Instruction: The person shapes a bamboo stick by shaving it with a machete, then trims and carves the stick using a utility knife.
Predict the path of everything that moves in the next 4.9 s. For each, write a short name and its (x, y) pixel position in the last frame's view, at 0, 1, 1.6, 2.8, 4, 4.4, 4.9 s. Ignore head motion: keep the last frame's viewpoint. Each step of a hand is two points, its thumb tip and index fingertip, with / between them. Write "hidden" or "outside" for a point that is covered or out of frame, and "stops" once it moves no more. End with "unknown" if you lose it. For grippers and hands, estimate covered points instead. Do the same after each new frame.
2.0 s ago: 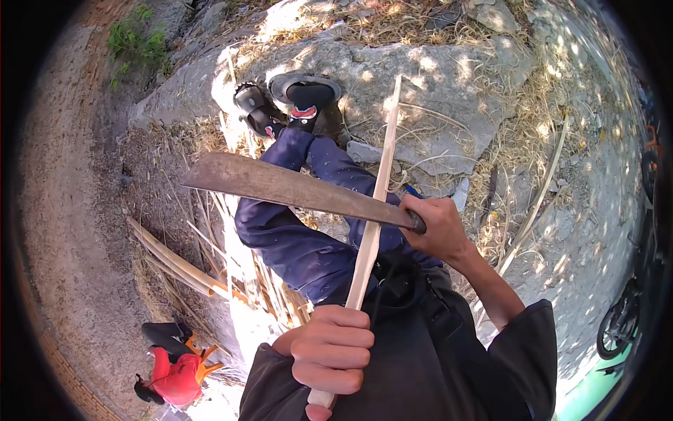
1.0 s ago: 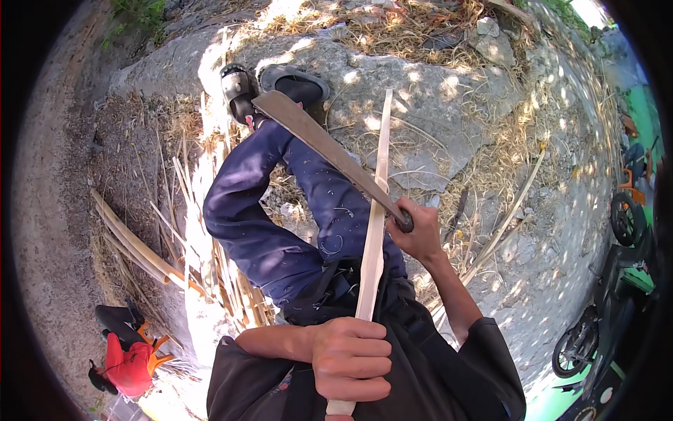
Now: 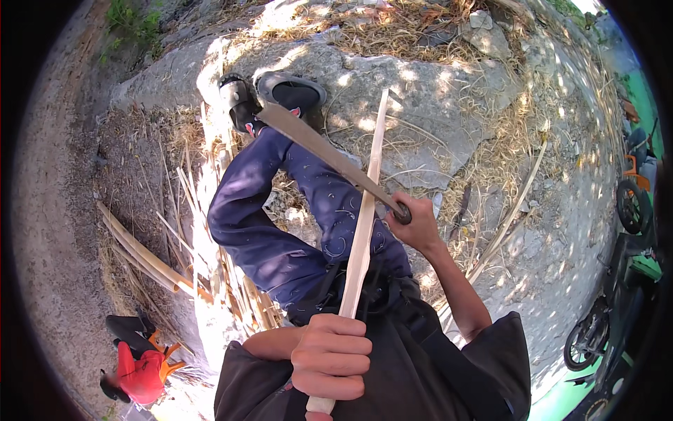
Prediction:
machete with dark handle: (332, 158) (389, 136) (273, 199) (279, 199) (285, 170) (276, 176) (311, 150)
tapered bamboo stick: (362, 242) (253, 162) (341, 234) (342, 239) (336, 237) (336, 236) (356, 234)
left hand: outside/(338, 370) (108, 258)/(132, 255) outside/(298, 379) outside/(298, 379) (229, 406)/(286, 372) (229, 404)/(282, 372) (261, 420)/(308, 380)
right hand: (388, 216)/(395, 211) (406, 197)/(393, 201) (367, 257)/(381, 249) (369, 259)/(367, 244) (360, 230)/(361, 214) (360, 229)/(363, 217) (378, 204)/(380, 189)

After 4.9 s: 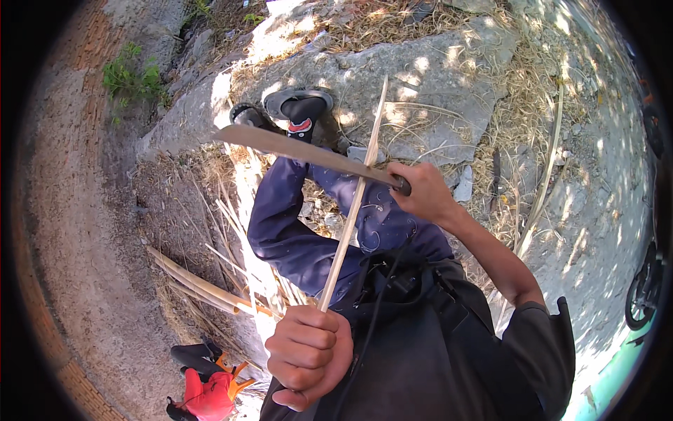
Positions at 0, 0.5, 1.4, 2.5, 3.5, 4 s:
machete with dark handle: (316, 157) (342, 121) (301, 268) (278, 227) (295, 194) (285, 212)
left hand: (270, 404)/(323, 369) (269, 400)/(316, 366) (350, 412)/(353, 379) (268, 406)/(323, 370) (269, 403)/(323, 368) (267, 394)/(317, 364)
right hand: (392, 192)/(390, 177) (396, 173)/(396, 161) (407, 259)/(404, 245) (387, 246)/(388, 236) (390, 222)/(388, 208) (388, 234)/(381, 219)

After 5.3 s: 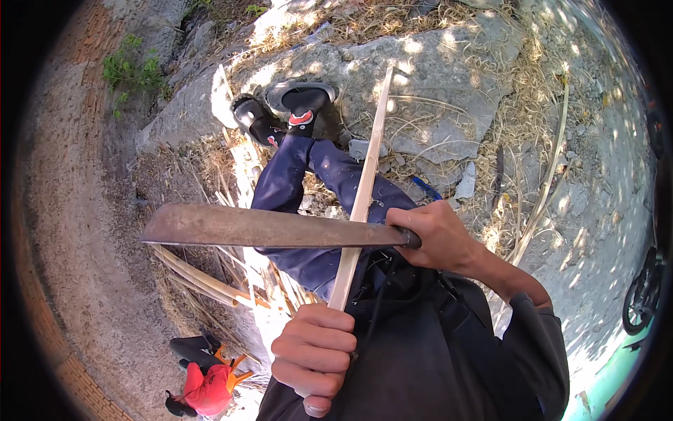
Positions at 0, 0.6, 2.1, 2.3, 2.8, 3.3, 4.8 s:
machete with dark handle: (289, 230) (321, 149) (262, 221) (256, 221) (274, 174) (282, 168) (286, 185)
tapered bamboo stick: (357, 223) (364, 226) (333, 219) (329, 218) (325, 211) (328, 215) (362, 221)
left hand: (318, 411)/(329, 368) (331, 407)/(336, 370) (239, 398)/(300, 361) (237, 393)/(288, 358) (237, 393)/(274, 356) (249, 389)/(279, 357) (303, 399)/(341, 368)
right hand: (398, 239)/(392, 222) (402, 189)/(402, 176) (374, 255)/(375, 234) (368, 251)/(366, 232) (368, 234)/(365, 218) (372, 231)/(380, 222) (386, 239)/(382, 223)

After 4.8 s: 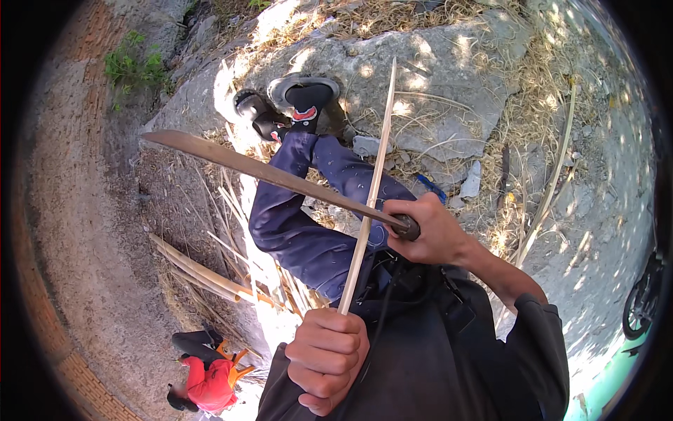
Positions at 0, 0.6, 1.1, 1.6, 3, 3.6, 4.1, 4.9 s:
machete with dark handle: (289, 182) (304, 167) (283, 200) (277, 209) (285, 207) (292, 210) (306, 165) (282, 175)
tapered bamboo stick: (367, 222) (367, 222) (357, 218) (360, 218) (365, 221) (367, 219) (365, 221) (351, 222)
left hand: (304, 403)/(343, 371) (311, 402)/(343, 366) (280, 399)/(332, 366) (291, 403)/(330, 364) (306, 402)/(342, 368) (302, 400)/(335, 362) (291, 399)/(339, 364) (268, 392)/(319, 359)
right hand: (391, 239)/(388, 223) (395, 221)/(396, 208) (389, 224)/(388, 210) (392, 257)/(391, 242) (407, 256)/(403, 242) (402, 250)/(396, 232) (398, 246)/(399, 232) (403, 258)/(400, 244)

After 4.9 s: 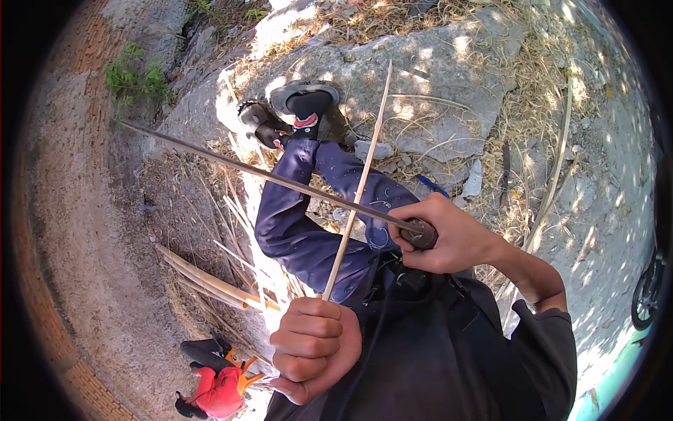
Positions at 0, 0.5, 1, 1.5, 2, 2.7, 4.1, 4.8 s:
machete with dark handle: (284, 182) (292, 200) (277, 209) (299, 187) (297, 214) (308, 226) (403, 107) (290, 125)
tapered bamboo stick: (350, 223) (345, 222) (344, 222) (344, 220) (356, 219) (356, 223) (241, 151) (266, 159)
left hand: (273, 390)/(323, 358) (264, 384)/(316, 355) (266, 386)/(315, 356) (263, 380)/(313, 354) (296, 391)/(331, 357) (347, 386)/(349, 360) (99, 266)/(140, 258) (106, 293)/(158, 290)
right hand: (403, 257)/(400, 244) (398, 253)/(392, 237) (398, 251)/(389, 235) (398, 235)/(396, 222) (408, 235)/(400, 224) (413, 236)/(413, 223) (414, 153)/(418, 144) (367, 166)/(344, 206)

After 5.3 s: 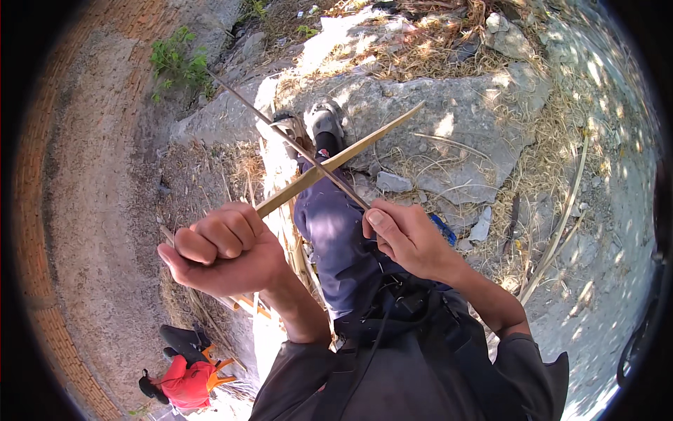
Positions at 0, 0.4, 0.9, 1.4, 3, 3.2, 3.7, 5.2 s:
machete with dark handle: (310, 159) (311, 174) (340, 162) (418, 148) (327, 207) (324, 207) (328, 183) (325, 212)
tapered bamboo stick: (313, 175) (322, 187) (320, 200) (332, 210) (370, 233) (373, 228) (374, 229) hidden
left hand: (160, 247)/(208, 262) (178, 272)/(226, 282) (193, 288)/(241, 296) (220, 321)/(267, 317) (327, 367)/(344, 350) (303, 364)/(334, 348) (279, 369)/(331, 348) unknown
right hand: (370, 212)/(371, 235) (368, 242)/(375, 229) (400, 236)/(399, 209) (452, 192)/(454, 175) (397, 266)/(409, 254) (393, 261)/(406, 249) (387, 265)/(401, 254) (391, 268)/(401, 254)

